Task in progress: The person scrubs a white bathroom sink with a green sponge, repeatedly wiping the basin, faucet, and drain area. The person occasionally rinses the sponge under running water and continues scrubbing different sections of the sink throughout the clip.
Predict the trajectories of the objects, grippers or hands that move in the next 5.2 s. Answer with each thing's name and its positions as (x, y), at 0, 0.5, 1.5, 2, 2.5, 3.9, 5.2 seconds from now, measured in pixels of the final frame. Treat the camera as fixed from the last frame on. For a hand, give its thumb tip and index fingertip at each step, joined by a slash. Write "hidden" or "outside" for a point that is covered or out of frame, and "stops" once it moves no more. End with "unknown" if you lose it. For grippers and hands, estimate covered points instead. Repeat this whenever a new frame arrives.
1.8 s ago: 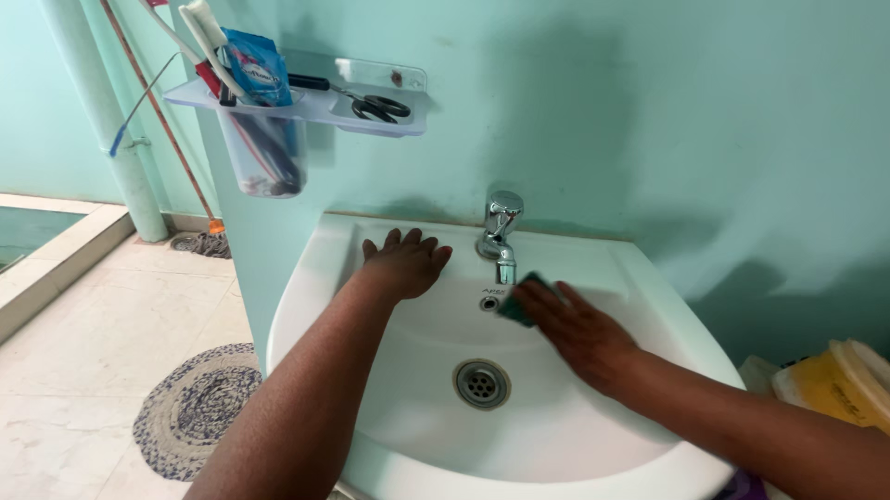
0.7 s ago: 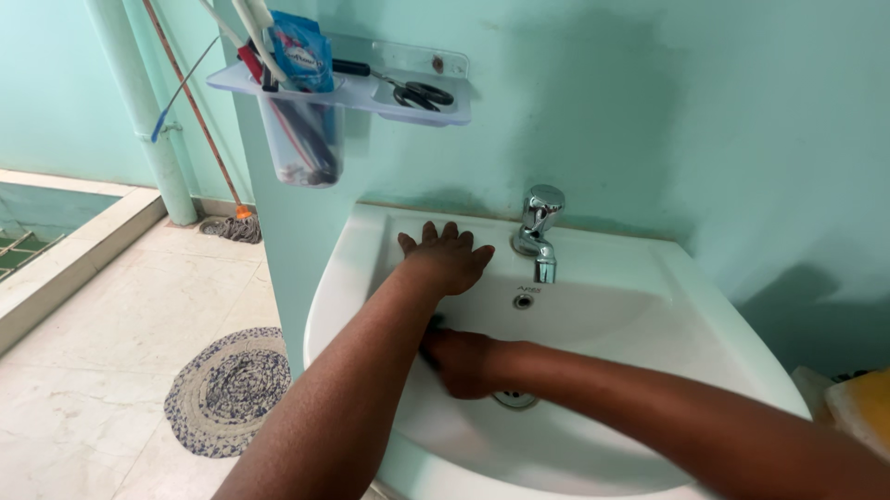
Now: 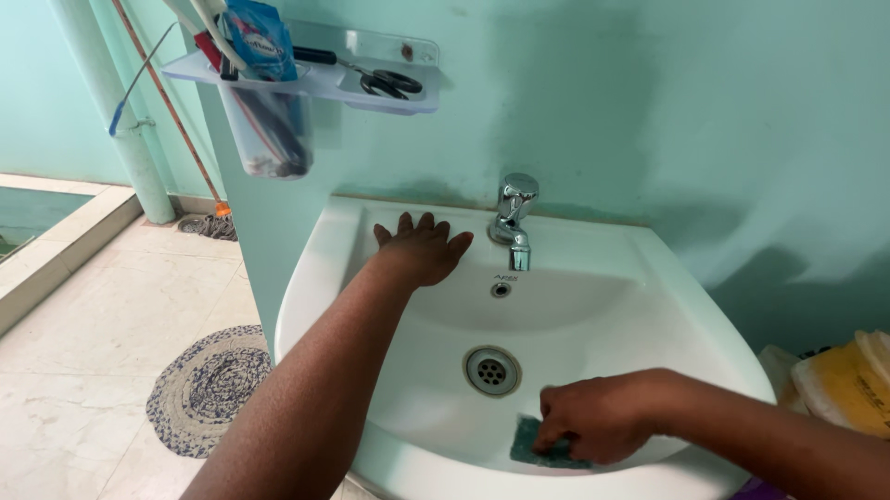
green scrub sponge: (540, 443) (415, 367) (578, 341) (571, 466) (576, 245) (597, 223) (653, 274)
left hand: (465, 236)/(445, 227) (463, 237)/(442, 227) (456, 238)/(444, 227) (459, 238)/(446, 223) (458, 238)/(443, 224) (461, 245)/(441, 220) (481, 255)/(464, 219)
right hand: (575, 453)/(533, 456) (470, 395)/(409, 372) (610, 355)/(599, 355) (599, 467)/(585, 468) (594, 245)/(583, 234) (619, 298)/(587, 230) (673, 286)/(654, 282)

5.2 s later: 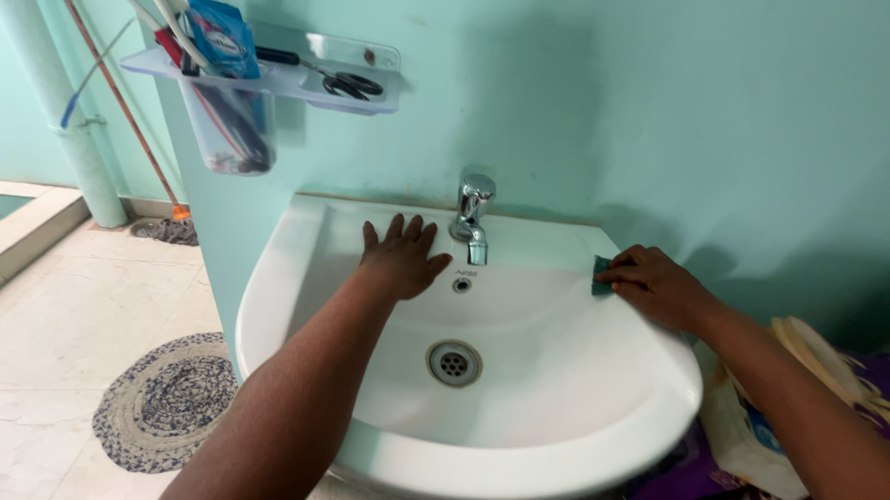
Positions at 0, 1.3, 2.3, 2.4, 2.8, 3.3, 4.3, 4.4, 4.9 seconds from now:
green scrub sponge: (602, 275) (571, 441) (645, 414) (641, 416) (557, 471) (371, 440) (327, 233) stops
left hand: (446, 257)/(430, 223) (527, 358)/(534, 307) outside/(691, 426) outside/(690, 426) outside/(548, 431) (373, 475)/(359, 395) (326, 241)/(312, 212) (333, 248)/(310, 211) (351, 270)/(306, 212)
right hand: (619, 286)/(604, 283) (593, 474)/(583, 445) (729, 363)/(691, 338) (677, 353)/(644, 333) (633, 364)/(614, 360) (576, 380)/(563, 367) (497, 320)/(507, 322) (494, 335)/(504, 334) (490, 364)/(495, 363)

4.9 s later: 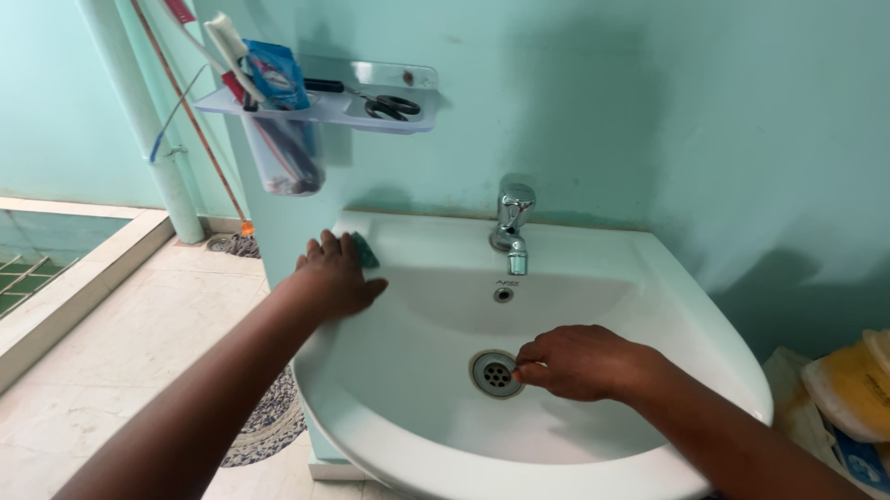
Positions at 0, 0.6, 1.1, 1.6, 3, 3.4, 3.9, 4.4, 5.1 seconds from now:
green scrub sponge: (363, 250) (383, 225) (422, 249) (478, 252) (391, 233) (406, 238) (426, 246) (447, 253) (523, 236)
left hand: (385, 282)/(344, 228) (402, 236)/(370, 207) (456, 291)/(409, 229) (491, 319)/(467, 233) (465, 259)/(437, 232) (431, 190)/(415, 197) (431, 194)/(417, 206) (442, 242)/(443, 221) (474, 264)/(464, 234)
right hand: (520, 374)/(528, 374) (519, 376)/(528, 378) (522, 374)/(534, 379) (528, 378)/(536, 380) (470, 334)/(463, 321) (427, 298)/(404, 244) (401, 298)/(390, 273) (465, 321)/(446, 253) (551, 301)/(520, 235)

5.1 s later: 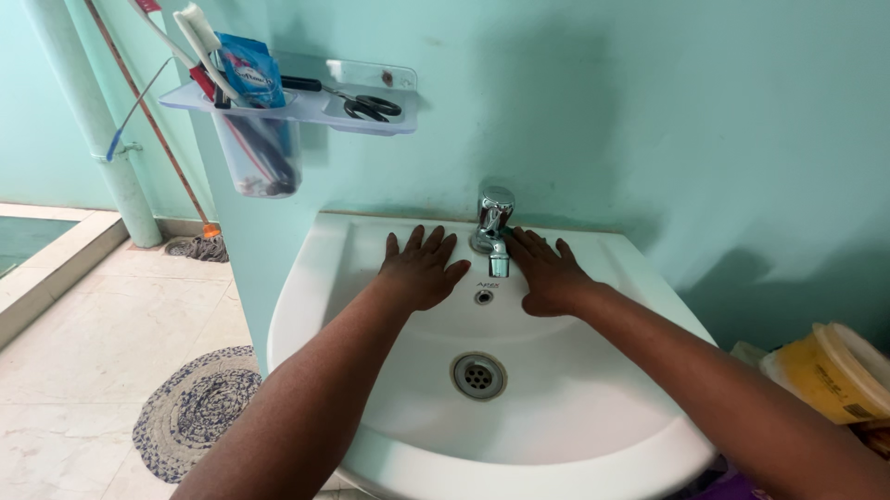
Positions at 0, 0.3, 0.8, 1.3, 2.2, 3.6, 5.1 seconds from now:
green scrub sponge: (510, 235) (571, 249) (515, 241) (546, 196) (503, 221) (430, 238) (359, 388)
left hand: (463, 263)/(451, 233) (467, 266)/(451, 235) (464, 266)/(449, 233) (464, 265)/(449, 232) (466, 264)/(451, 231) (429, 199)/(419, 214) (431, 206)/(428, 227)
right hand: (538, 299)/(507, 234) (589, 315)/(576, 243) (547, 300)/(523, 239) (546, 206)/(534, 197) (506, 188)/(508, 192) (389, 301)/(420, 231) (381, 395)/(347, 353)

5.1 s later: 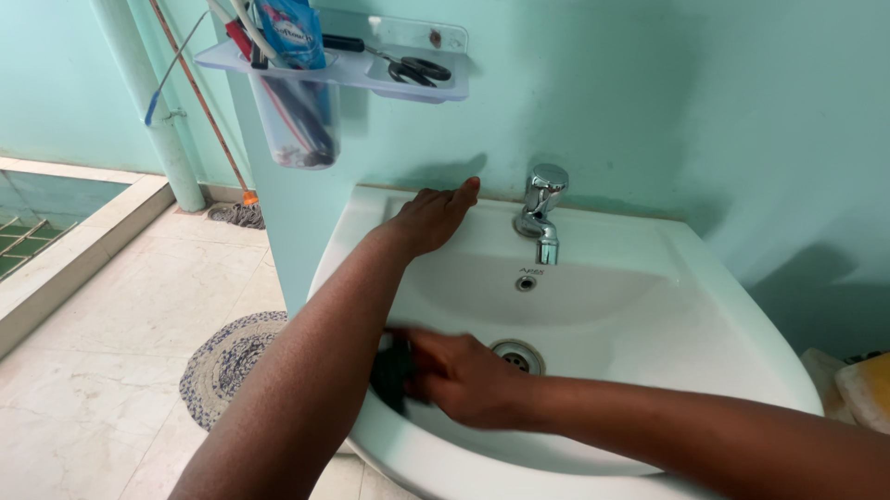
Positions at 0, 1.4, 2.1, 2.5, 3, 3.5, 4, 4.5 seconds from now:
green scrub sponge: (392, 372) (399, 360) (482, 440) (428, 321) (441, 362) (557, 447) (484, 363) (476, 342)
left hand: (474, 182)/(467, 205) (478, 196)/(464, 203) (478, 196)/(464, 204) (478, 198)/(462, 206) (478, 198)/(461, 207) (477, 199)/(459, 210) (481, 207)/(468, 211) (484, 216)/(466, 221)
right hand: (415, 380)/(380, 334) (391, 354)/(385, 342) (469, 440)/(454, 437) (457, 321)/(442, 313) (473, 370)/(460, 367) (560, 442)/(561, 441) (538, 385)/(492, 379) (531, 353)/(487, 348)

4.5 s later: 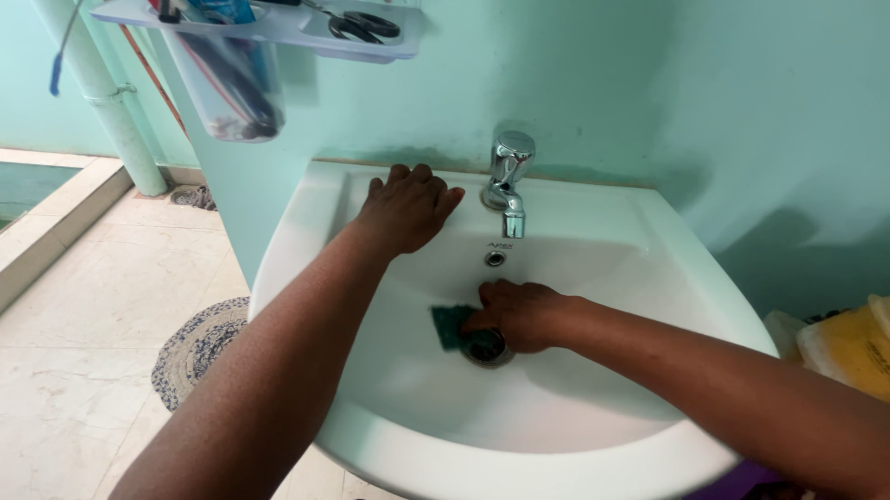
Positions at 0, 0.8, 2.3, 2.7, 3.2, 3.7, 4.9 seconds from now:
green scrub sponge: (453, 326) (489, 360) (604, 429) (417, 390) (478, 438) (428, 419) (683, 433)
left hand: (456, 193)/(439, 199) (460, 196)/(439, 198) (489, 224)/(474, 219) (487, 221)/(472, 219) (488, 218)/(473, 219) (487, 222)/(472, 220) (485, 227)/(475, 213)
right hand: (511, 335)/(466, 332) (536, 359)/(495, 365) (616, 437)/(647, 432) (448, 415)/(419, 402) (506, 446)/(512, 446) (479, 443)/(455, 425) (719, 438)/(689, 425)

